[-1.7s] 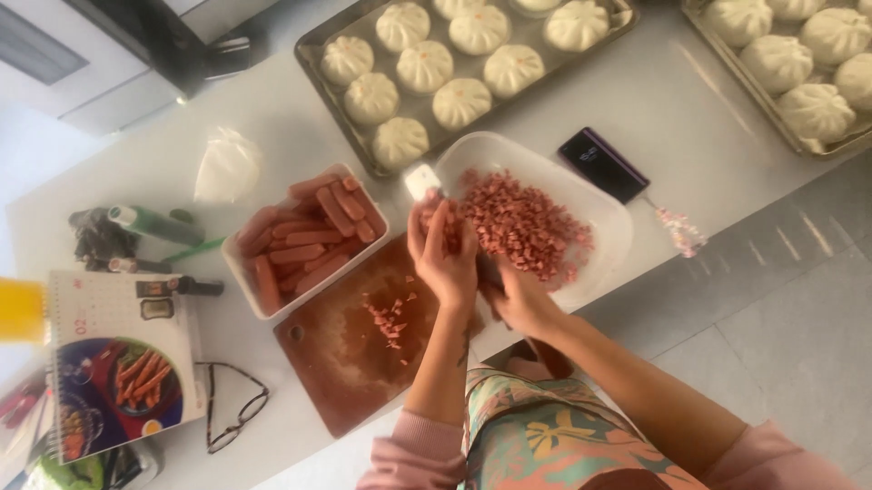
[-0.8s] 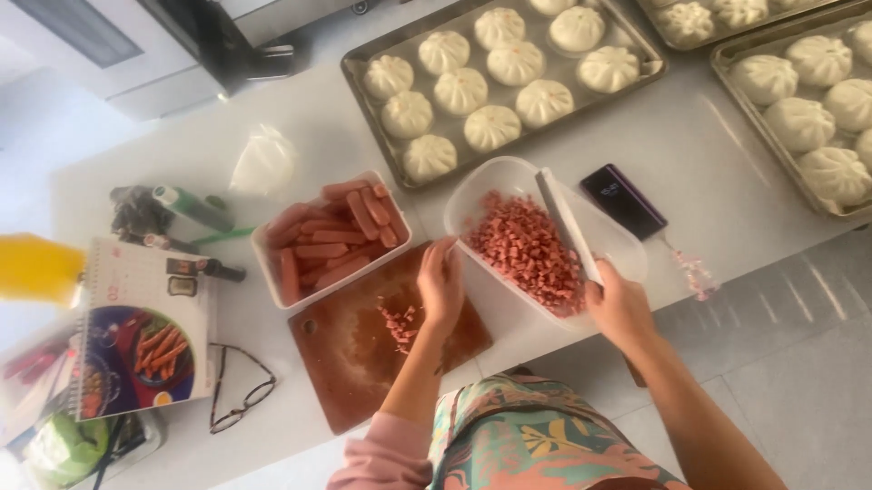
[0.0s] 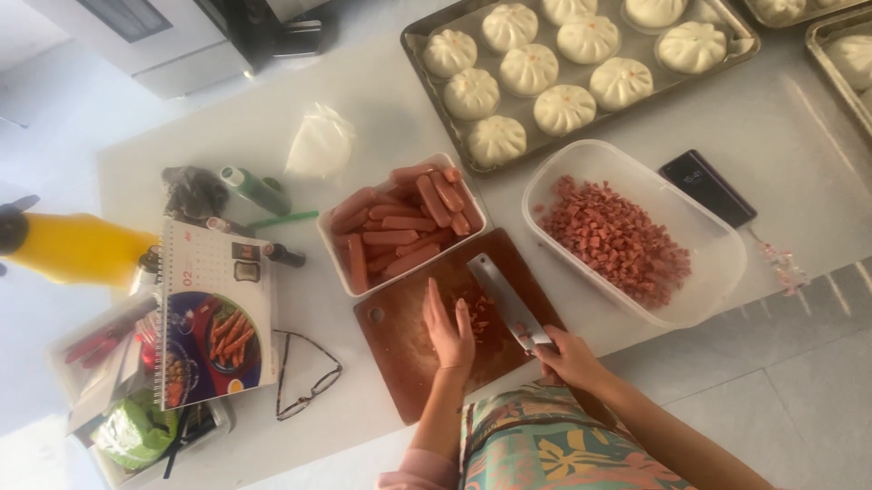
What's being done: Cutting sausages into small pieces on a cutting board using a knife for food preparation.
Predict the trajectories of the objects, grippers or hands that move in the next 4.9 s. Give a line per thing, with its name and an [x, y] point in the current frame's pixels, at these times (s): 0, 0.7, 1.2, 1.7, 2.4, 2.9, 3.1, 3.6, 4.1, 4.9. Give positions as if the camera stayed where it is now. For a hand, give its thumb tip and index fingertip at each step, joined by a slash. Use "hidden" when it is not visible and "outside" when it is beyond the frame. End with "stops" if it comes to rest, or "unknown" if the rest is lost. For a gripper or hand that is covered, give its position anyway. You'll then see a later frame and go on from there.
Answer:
cleaver knife with brown handle: [511, 306] [596, 248] [701, 267] [714, 271] [476, 360] [486, 320] [475, 316] [470, 323] [472, 328] [476, 329]
pink sausage: [357, 263] [357, 263] [357, 263] [357, 263] [343, 241] [460, 328] stops
small pile of diced sausage: [478, 312] [573, 237] [649, 240] hidden hidden hidden hidden hidden hidden hidden
left hand: [461, 305]/[430, 280] [558, 220]/[549, 194] [630, 255]/[702, 232] [613, 241]/[650, 213] [345, 234]/[361, 248] [478, 323]/[462, 327] [462, 321]/[434, 306] [455, 328]/[429, 316] stops
right hand: [532, 347]/[535, 342] [605, 297]/[603, 303] [701, 312]/[706, 320] [742, 338]/[726, 339] [525, 376]/[545, 379] [525, 354]/[521, 345] [521, 359]/[509, 340] [525, 365]/[510, 348] [526, 368]/[510, 354] [526, 375]/[508, 355]

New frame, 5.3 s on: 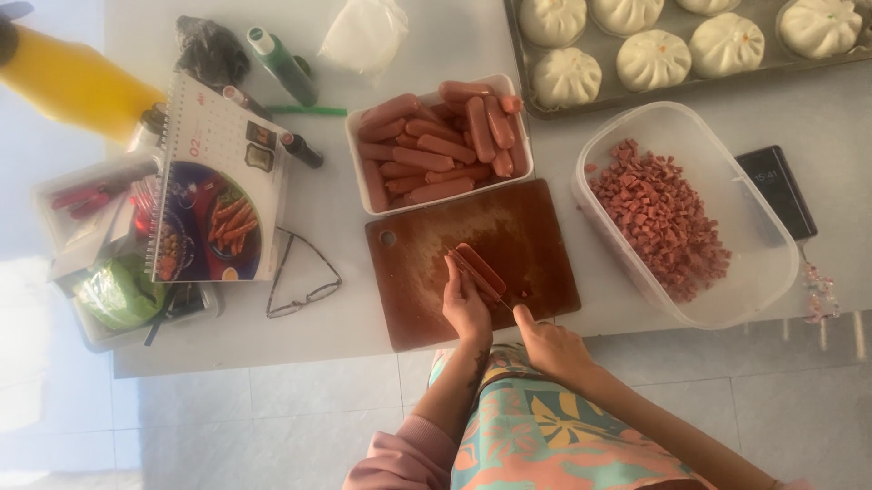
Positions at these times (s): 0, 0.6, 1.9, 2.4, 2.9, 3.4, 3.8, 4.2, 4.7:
cleaver knife with brown handle: [493, 290] [485, 276] [539, 294] [521, 270] [500, 265] [487, 252] [505, 274] [575, 337] [582, 339]
pink sausage: [478, 274] [476, 273] [482, 274] [487, 263] [484, 265] [481, 259] [485, 258] [492, 246] [512, 224]
left hand: [462, 275]/[445, 259] [465, 274]/[447, 257] [474, 272]/[452, 259] [484, 262]/[461, 248] [480, 260]/[466, 246] [479, 259]/[460, 244] [483, 259]/[464, 245] [526, 258]/[477, 237] [481, 191]/[490, 173]
right hand: [535, 339]/[518, 322] [509, 327]/[501, 298] [574, 344]/[567, 333] [561, 323]/[551, 311] [553, 326]/[533, 295] [514, 291]/[512, 289] [535, 328]/[530, 306] [594, 383]/[617, 386] [595, 399]/[608, 383]

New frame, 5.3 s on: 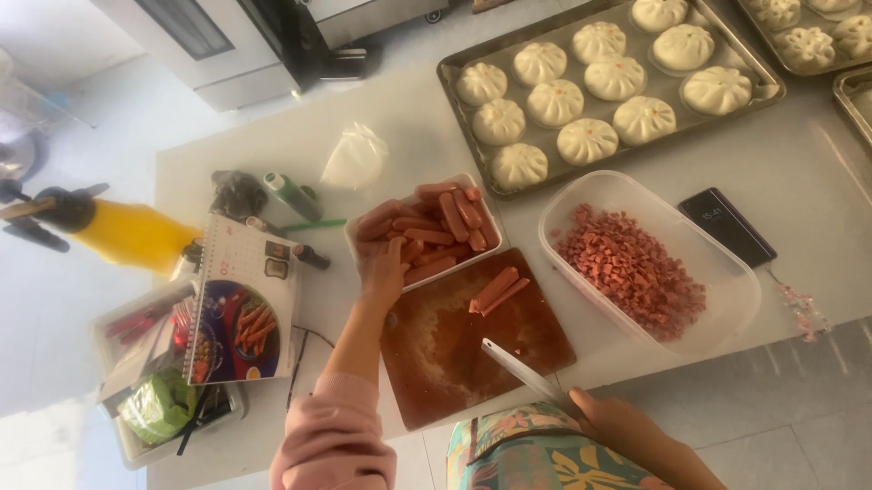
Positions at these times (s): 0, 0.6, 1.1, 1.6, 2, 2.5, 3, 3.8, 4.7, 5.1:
cleaver knife with brown handle: [534, 378] [478, 330] [488, 344] [476, 340] [485, 345] [479, 342] [465, 334] [497, 321] [485, 348] [473, 338]
pink sausage: [386, 250] [458, 336] [468, 341] [468, 340] [472, 343] [473, 343] [468, 338] [476, 335] [451, 336] [460, 338]
left hand: [396, 238]/[407, 257] [464, 335]/[440, 327] [459, 335]/[442, 327] [461, 337]/[440, 328] [456, 338]/[442, 331] [455, 337]/[443, 329] [455, 337]/[437, 325] [463, 334]/[443, 328] [458, 330]/[439, 326] [450, 334]/[431, 327]
right hand: [557, 421]/[589, 418] [524, 382]/[512, 356] [544, 391]/[525, 368] [488, 349]/[509, 376] [534, 394]/[517, 375] [533, 388]/[513, 368] [480, 340]/[504, 378] [527, 354]/[528, 356] [526, 394]/[522, 384] [522, 382]/[509, 366]

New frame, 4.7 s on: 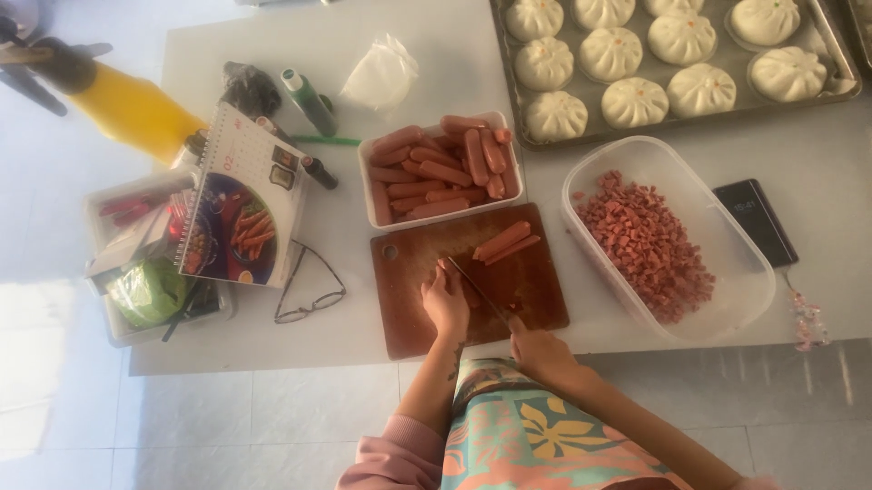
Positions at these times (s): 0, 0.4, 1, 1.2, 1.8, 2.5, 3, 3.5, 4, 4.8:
cleaver knife with brown handle: [485, 297] [475, 285] [459, 274] [450, 267] [505, 319] [586, 340] [594, 345] [547, 285] [520, 282] [514, 291]
pink sausage: [507, 242] [507, 242] [507, 242] [507, 242] [507, 242] [507, 242] [525, 244] [496, 272] [493, 268] [493, 262]
pink sausage: [452, 279] [460, 283] [453, 283] [452, 282] [464, 273] [457, 267] [510, 243] [493, 280] [490, 277] [488, 273]
left hand: [460, 275]/[441, 268] [451, 277]/[433, 268] [449, 277]/[434, 268] [452, 278]/[436, 267] [446, 276]/[438, 264] [451, 288]/[443, 240] [519, 270]/[511, 209] [484, 291]/[486, 262] [486, 284]/[484, 251] [487, 289]/[477, 262]
right hand: [516, 347]/[514, 337] [516, 335]/[505, 318] [491, 321]/[489, 301] [471, 275]/[477, 324] [543, 368]/[533, 358] [619, 396]/[614, 395] [626, 406]/[625, 403] [565, 343]/[563, 324] [546, 346]/[537, 317] [547, 358]/[541, 330]

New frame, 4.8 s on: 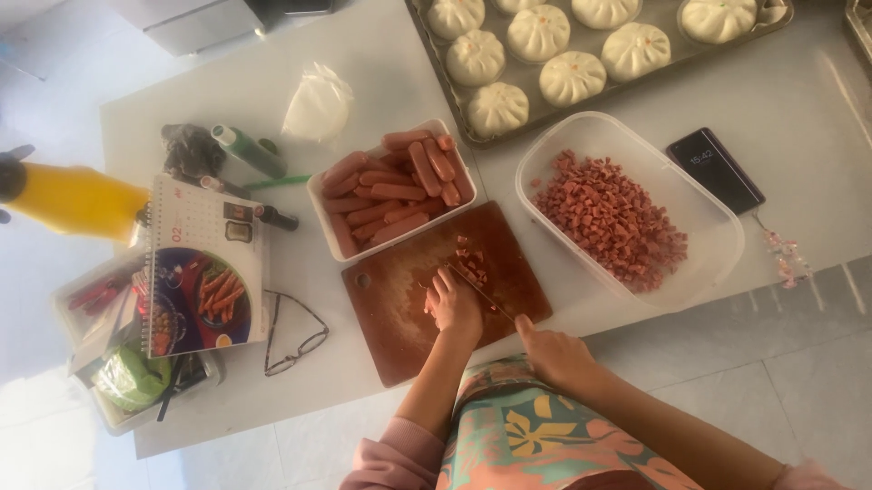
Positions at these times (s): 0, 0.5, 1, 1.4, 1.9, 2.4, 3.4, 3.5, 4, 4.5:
cleaver knife with brown handle: [488, 297] [487, 293] [475, 277] [471, 289] [470, 294] [471, 300] [453, 283] [460, 295] [448, 283] [449, 292]
left hand: [465, 298]/[449, 273] [460, 293]/[449, 278] [451, 295]/[441, 269] [454, 297]/[446, 285] [452, 299]/[447, 297] [448, 301]/[445, 298] [440, 306]/[426, 285] [453, 312]/[431, 293] [443, 311]/[424, 284] [440, 308]/[435, 307]
right hand: [532, 358]/[522, 330] [510, 363]/[515, 326] [514, 332]/[508, 309] [501, 339]/[494, 314] [509, 352]/[499, 325] [498, 363]/[501, 327] [498, 333]/[488, 315] [508, 345]/[494, 324] [494, 330]/[484, 314] [490, 331]/[473, 311]

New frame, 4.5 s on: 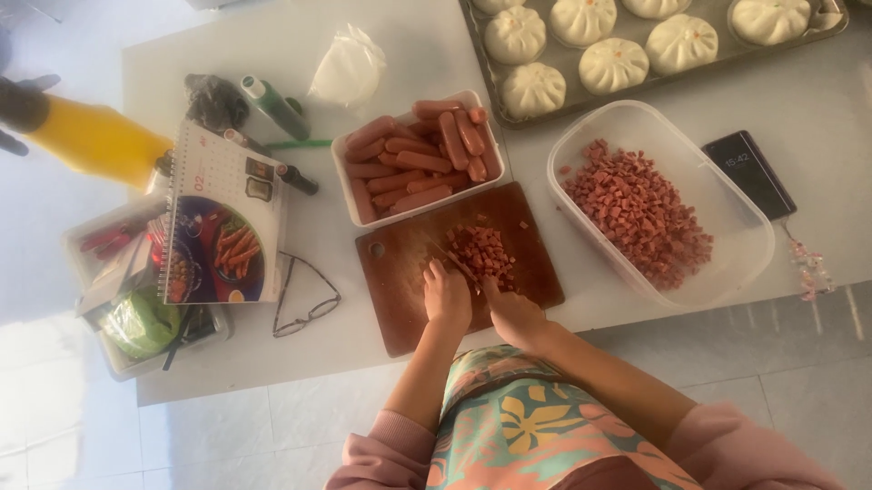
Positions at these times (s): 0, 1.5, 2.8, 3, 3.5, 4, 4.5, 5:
cleaver knife with brown handle: [466, 269] [461, 275] [460, 280] [463, 292] [459, 291] [445, 270] [433, 279] [448, 290]
left hand: [454, 285]/[449, 284] [441, 307]/[432, 272] [460, 315]/[428, 274] [450, 318]/[436, 286] [454, 315]/[427, 282] [442, 324]/[427, 281] [440, 320]/[430, 290] [437, 304]/[433, 297]
right hand: [505, 311]/[489, 291] [506, 322]/[488, 294] [505, 320]/[486, 295] [511, 337]/[489, 310] [512, 329]/[490, 311] [495, 320]/[479, 296] [456, 280]/[478, 322] [491, 328]/[476, 305]

